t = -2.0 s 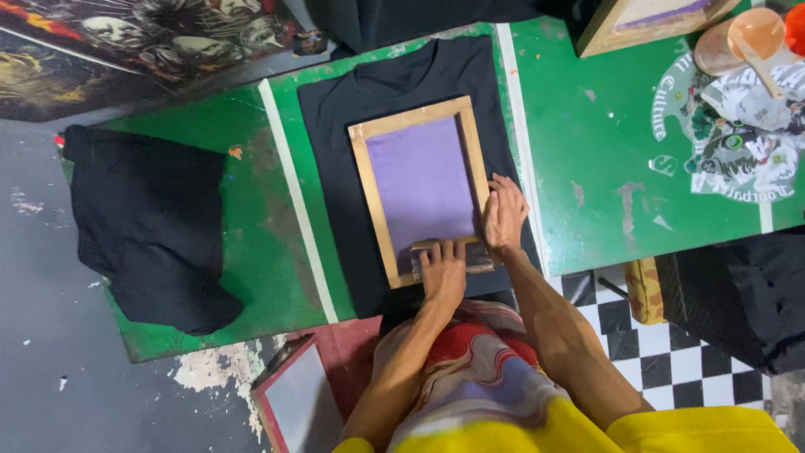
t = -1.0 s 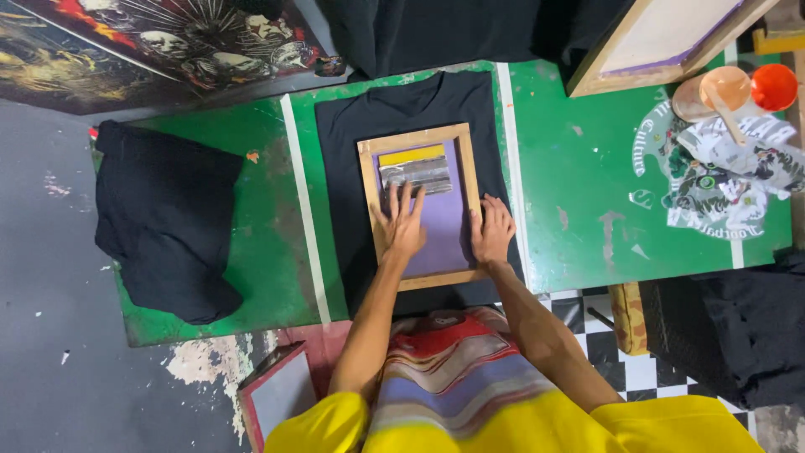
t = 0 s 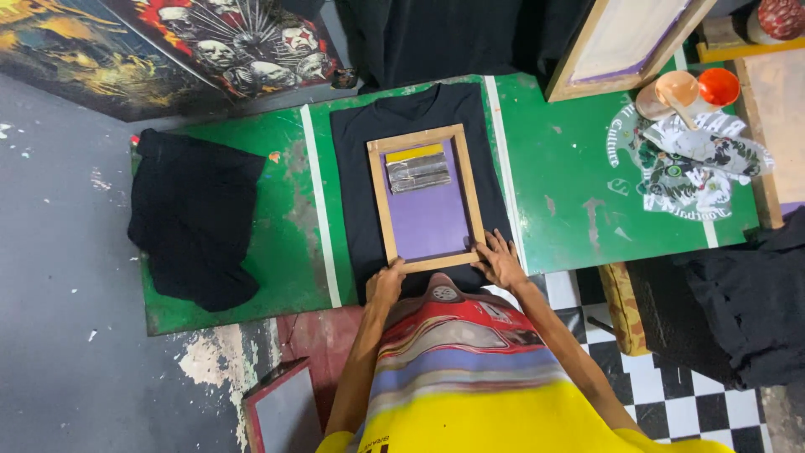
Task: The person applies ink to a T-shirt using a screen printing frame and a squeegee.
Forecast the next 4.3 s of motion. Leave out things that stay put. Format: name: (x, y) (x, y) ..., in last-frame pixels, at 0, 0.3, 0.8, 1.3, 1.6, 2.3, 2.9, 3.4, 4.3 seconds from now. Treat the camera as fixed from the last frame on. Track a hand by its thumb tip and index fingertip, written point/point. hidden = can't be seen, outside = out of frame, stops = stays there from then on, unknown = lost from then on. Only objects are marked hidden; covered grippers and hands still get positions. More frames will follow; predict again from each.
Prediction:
small wooden screen frame with purple mesh: (426, 199) (431, 200) (432, 200) (429, 198) (429, 197) (429, 205) (433, 217) (482, 221) (595, 201)
squeegee with yellow blade: (418, 169) (421, 167) (418, 168) (415, 163) (417, 161) (420, 171) (423, 185) (467, 189) (587, 166)
left hand: (403, 273)/(402, 261) (405, 273)/(404, 259) (403, 274)/(398, 256) (400, 268)/(393, 249) (401, 268)/(394, 249) (408, 283)/(403, 264) (394, 223)/(381, 219) (441, 233)/(428, 233) (554, 203)/(543, 204)
right hand: (472, 265)/(474, 249) (475, 265)/(479, 249) (475, 263)/(481, 244) (472, 256)/(477, 236) (478, 235)/(494, 217) (474, 255)/(488, 242) (470, 226)/(487, 207) (526, 221)/(538, 206) (644, 207)/(657, 198)

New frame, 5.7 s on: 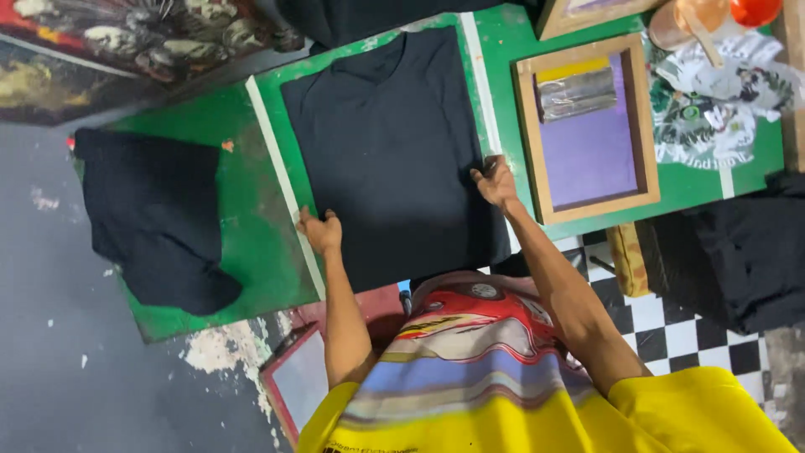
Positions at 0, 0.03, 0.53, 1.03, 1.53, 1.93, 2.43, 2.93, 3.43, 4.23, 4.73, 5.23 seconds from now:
black T-shirt: (392, 161) (392, 162) (434, 192) (583, 267) (692, 326) (764, 294) stops
black T-shirt: (153, 220) (153, 220) (153, 220) (153, 220) (153, 220) (153, 220) (153, 220) (153, 220) (153, 220) (153, 220) (153, 220) (209, 248)
left hand: (328, 212)/(304, 207) (327, 212)/(303, 208) (339, 213)/(332, 222) (551, 213)/(550, 209) (777, 256)/(770, 244) outside (735, 265)/(730, 253) (605, 310)/(599, 295) (426, 394)/(425, 376) (234, 359)/(238, 347) (209, 320)/(203, 314) (204, 292)/(184, 280)
right hand: (472, 171)/(487, 165) (472, 173)/(485, 167) (548, 208)/(549, 216) (782, 393)/(774, 384) outside outside outside/(802, 322) (711, 297)/(688, 311) (498, 340)/(490, 341) (285, 315)/(287, 313) (218, 273)/(186, 258) (284, 305)/(281, 270)

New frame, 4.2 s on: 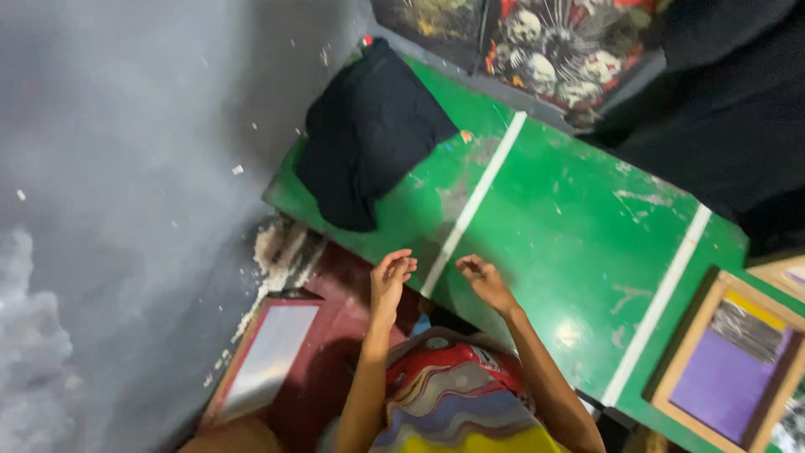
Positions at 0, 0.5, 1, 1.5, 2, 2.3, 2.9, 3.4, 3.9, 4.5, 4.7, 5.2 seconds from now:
black T-shirt: (369, 132) (369, 132) (418, 175) (438, 219) (434, 228) (457, 244) (557, 293) (624, 291) (649, 276) (630, 295) (616, 285) (617, 296)
left hand: (405, 259)/(409, 252) (368, 206)/(368, 198) (387, 184)/(380, 161) (415, 211)/(423, 197) (431, 209)/(436, 189) (478, 236)/(489, 226) (610, 289)/(607, 287) (719, 265)/(715, 260) (737, 278)/(739, 247) (721, 287)/(706, 273) (689, 257)/(673, 251) (698, 303)/(704, 275)
right hand: (461, 264)/(457, 263) (398, 181)/(394, 148) (404, 250)/(429, 223) (447, 178)/(455, 176) (456, 212)/(460, 202) (488, 256)/(492, 247) (609, 308)/(609, 308) (649, 318)/(656, 331) (743, 282)/(758, 246) (711, 283)/(708, 278) (688, 294)/(685, 292) (679, 291)/(675, 279)

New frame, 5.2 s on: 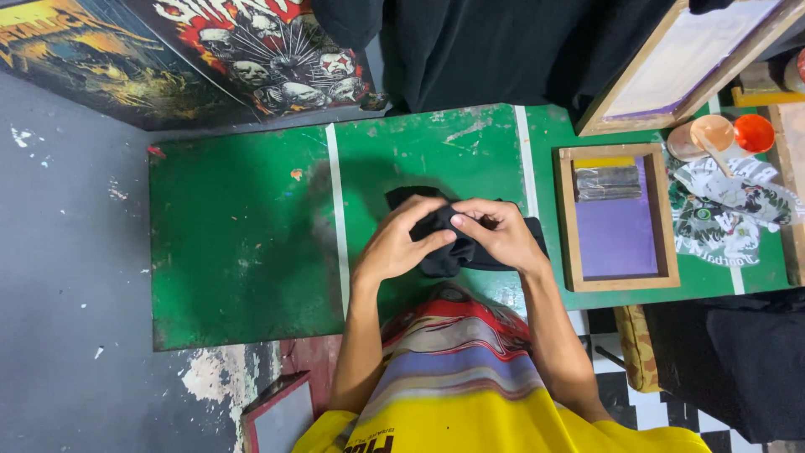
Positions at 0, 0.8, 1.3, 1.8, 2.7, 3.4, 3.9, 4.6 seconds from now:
black T-shirt: (459, 239) (461, 239) (451, 231) (458, 234) (456, 233) (458, 243) (466, 224) (474, 210)
left hand: (452, 236)/(445, 208) (450, 233)/(444, 215) (406, 201)/(402, 191) (445, 236)/(436, 226) (444, 251)/(432, 241) (451, 196)/(446, 177) (439, 212)/(422, 218) (447, 232)/(424, 210)
right hand: (456, 224)/(450, 215) (452, 226)/(453, 223) (459, 231)/(460, 228) (451, 238)/(451, 231) (448, 242)/(451, 241) (466, 231)/(460, 228) (484, 222)/(482, 196) (514, 156)/(528, 154)

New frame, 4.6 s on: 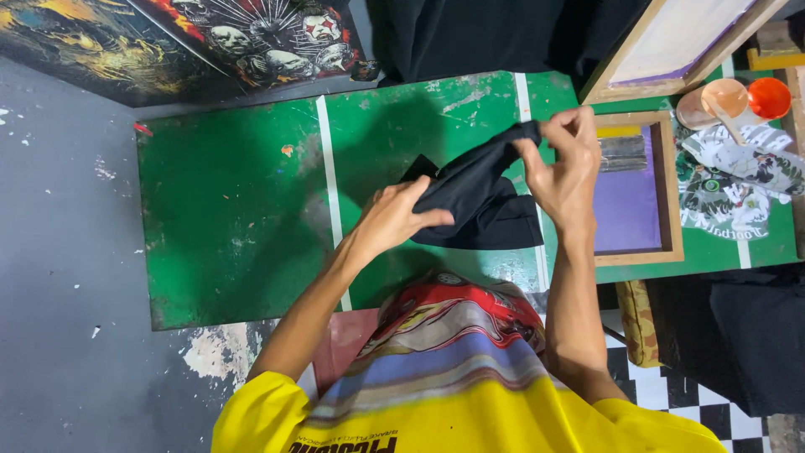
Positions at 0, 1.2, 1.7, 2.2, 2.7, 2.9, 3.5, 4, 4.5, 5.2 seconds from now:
black T-shirt: (475, 195) (448, 212) (452, 203) (460, 201) (464, 197) (463, 199) (474, 210) (481, 209) (470, 209) (477, 223)
left hand: (448, 218)/(424, 194) (414, 211)/(414, 202) (429, 220)/(426, 227) (393, 196)/(406, 189) (409, 195)/(409, 202) (431, 205)/(423, 193) (449, 229)/(430, 203) (466, 218)/(431, 194) (433, 218)/(412, 193) (407, 231)/(400, 217)
right hand: (519, 137)/(533, 136) (485, 211)/(477, 197) (429, 208)/(433, 220) (455, 189)/(458, 193) (455, 190)/(465, 199) (455, 200)/(468, 207) (492, 201)/(492, 197) (483, 211)/(481, 212) (510, 209)/(507, 199) (486, 276)/(479, 263)

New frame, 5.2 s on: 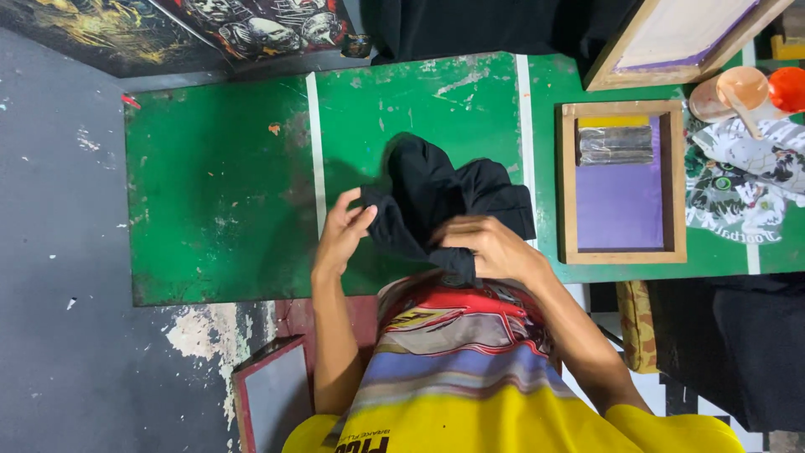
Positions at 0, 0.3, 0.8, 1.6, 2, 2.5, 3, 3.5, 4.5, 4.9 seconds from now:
left hand: (376, 210)/(370, 196) (393, 232)/(403, 223) (386, 207)/(384, 212) (412, 201)/(417, 207) (428, 208)/(419, 192) (426, 211)/(412, 197) (411, 211)/(398, 200) (406, 212)/(383, 194) (436, 219)/(429, 203) (440, 222)/(432, 193)
right hand: (451, 259)/(445, 245) (484, 170)/(445, 187) (456, 197)/(453, 207) (439, 206)/(452, 179) (445, 210)/(455, 180) (452, 207)/(454, 192) (453, 213)/(455, 199) (467, 196)/(468, 199) (449, 227)/(447, 216) (451, 222)/(451, 220)

